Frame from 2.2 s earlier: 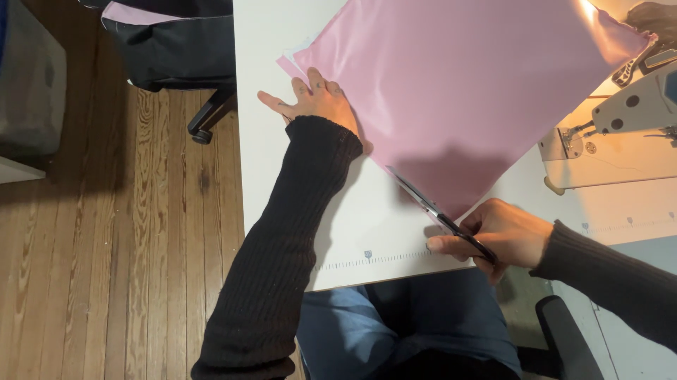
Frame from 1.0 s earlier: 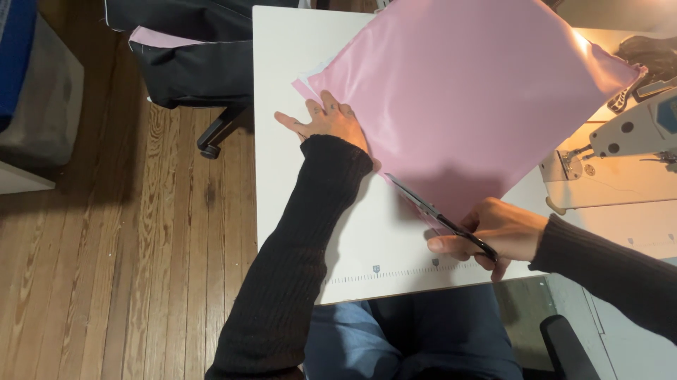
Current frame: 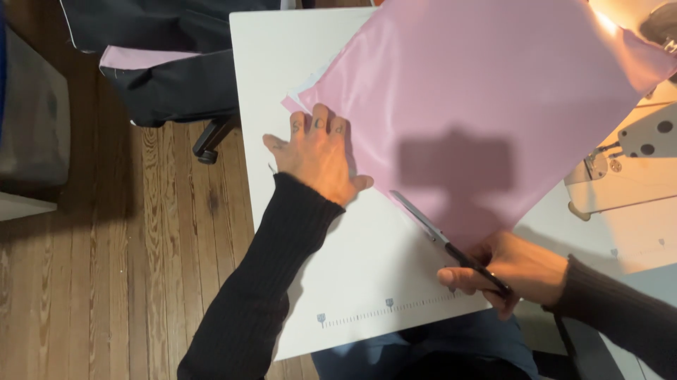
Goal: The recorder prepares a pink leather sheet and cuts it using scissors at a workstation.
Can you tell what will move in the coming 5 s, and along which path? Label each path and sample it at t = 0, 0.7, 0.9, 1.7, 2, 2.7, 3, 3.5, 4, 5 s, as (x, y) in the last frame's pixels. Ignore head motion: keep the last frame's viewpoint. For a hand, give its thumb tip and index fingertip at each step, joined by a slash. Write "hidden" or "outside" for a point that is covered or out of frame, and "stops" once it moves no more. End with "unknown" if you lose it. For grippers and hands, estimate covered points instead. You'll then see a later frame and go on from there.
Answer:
black-handled scissors: (449, 246) (448, 245) (449, 246) (445, 249) (448, 244) (446, 233) (445, 236) (439, 234) (440, 233) (436, 225)
pink leather sheet: (481, 97) (489, 97) (495, 99) (489, 103) (489, 103) (493, 97) stops
left hand: (367, 186)/(334, 127) (362, 176)/(342, 126) (363, 178)/(342, 129) (365, 180)/(343, 130) (367, 179)/(343, 129) (370, 179)/(346, 126) (372, 179)/(347, 125) (371, 180)/(347, 127) (359, 170)/(347, 128) (363, 168)/(348, 124)
right hand: (436, 270)/(478, 294) (434, 279)/(480, 297) (437, 282)/(490, 290) (433, 279)/(484, 298) (437, 277)/(489, 293) (438, 270)/(493, 284) (434, 270)/(490, 283) (430, 267)/(479, 285) (426, 267)/(479, 285) (423, 260)/(473, 276)

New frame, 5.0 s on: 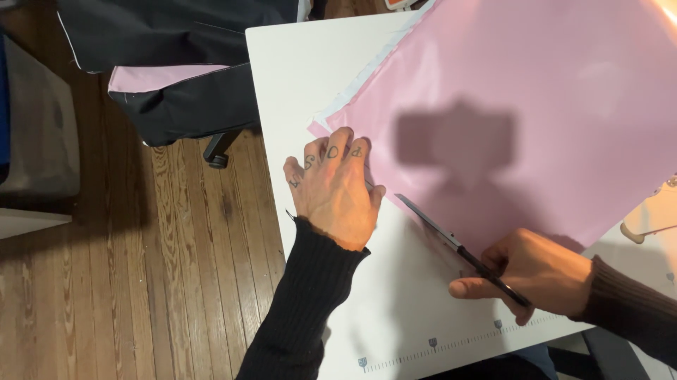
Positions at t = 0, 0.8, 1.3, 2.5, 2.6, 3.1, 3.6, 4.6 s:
black-handled scissors: (460, 249) (472, 271) (459, 254) (455, 246) (454, 244) (453, 239) (444, 224) (438, 215)
thin pink leather strip: hidden (405, 203) (405, 207) (404, 209) (404, 208) (404, 200) (397, 192) (392, 190)
left hand: (379, 192)/(362, 147) (378, 197)/(361, 150) (377, 199)/(360, 151) (366, 183)/(361, 152) (349, 175)/(363, 152) (333, 188)/(365, 147) stops
right hand: (450, 289)/(505, 303) (483, 280)/(480, 312) (451, 271)/(477, 305) (444, 278)/(494, 296) (446, 281)/(491, 298) (443, 275)/(491, 290) (435, 259)/(490, 274) (429, 256)/(483, 265)

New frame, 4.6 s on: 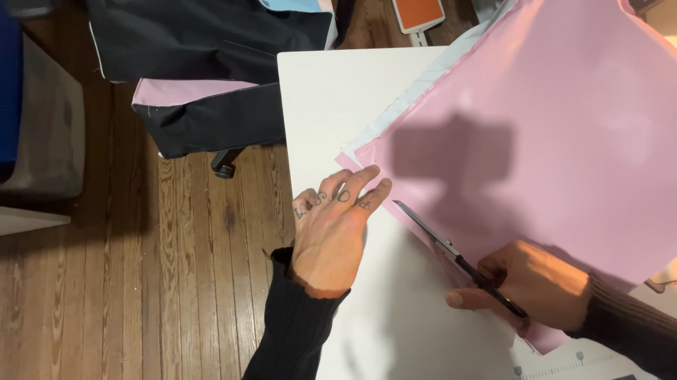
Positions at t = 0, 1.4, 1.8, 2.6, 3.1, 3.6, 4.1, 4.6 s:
black-handled scissors: (458, 259) (497, 329) (489, 318) (476, 306) (468, 302) (461, 299) (452, 292) outside
pink leather sheet: (550, 156) (578, 207) (574, 204) (577, 201) (577, 207) (584, 210) (591, 209) (609, 203)
thin pink leather strip: (414, 230) (447, 310) (444, 304) (438, 300) (436, 300) (434, 298) (436, 301) (438, 379)
left hand: (354, 224)/(385, 184) (372, 326)/(405, 287) (378, 325)/(409, 283) (381, 328)/(410, 283) (379, 328)/(409, 282) (378, 333)/(411, 283) (387, 334)/(417, 285) outside/(392, 352)
right hand: (447, 302)/(505, 317) (496, 375)/outside (490, 367)/(546, 370) (478, 356)/(520, 356) (468, 352)/(525, 349) (458, 352)/(523, 352) (450, 345)/(514, 341) (592, 379)/(618, 370)

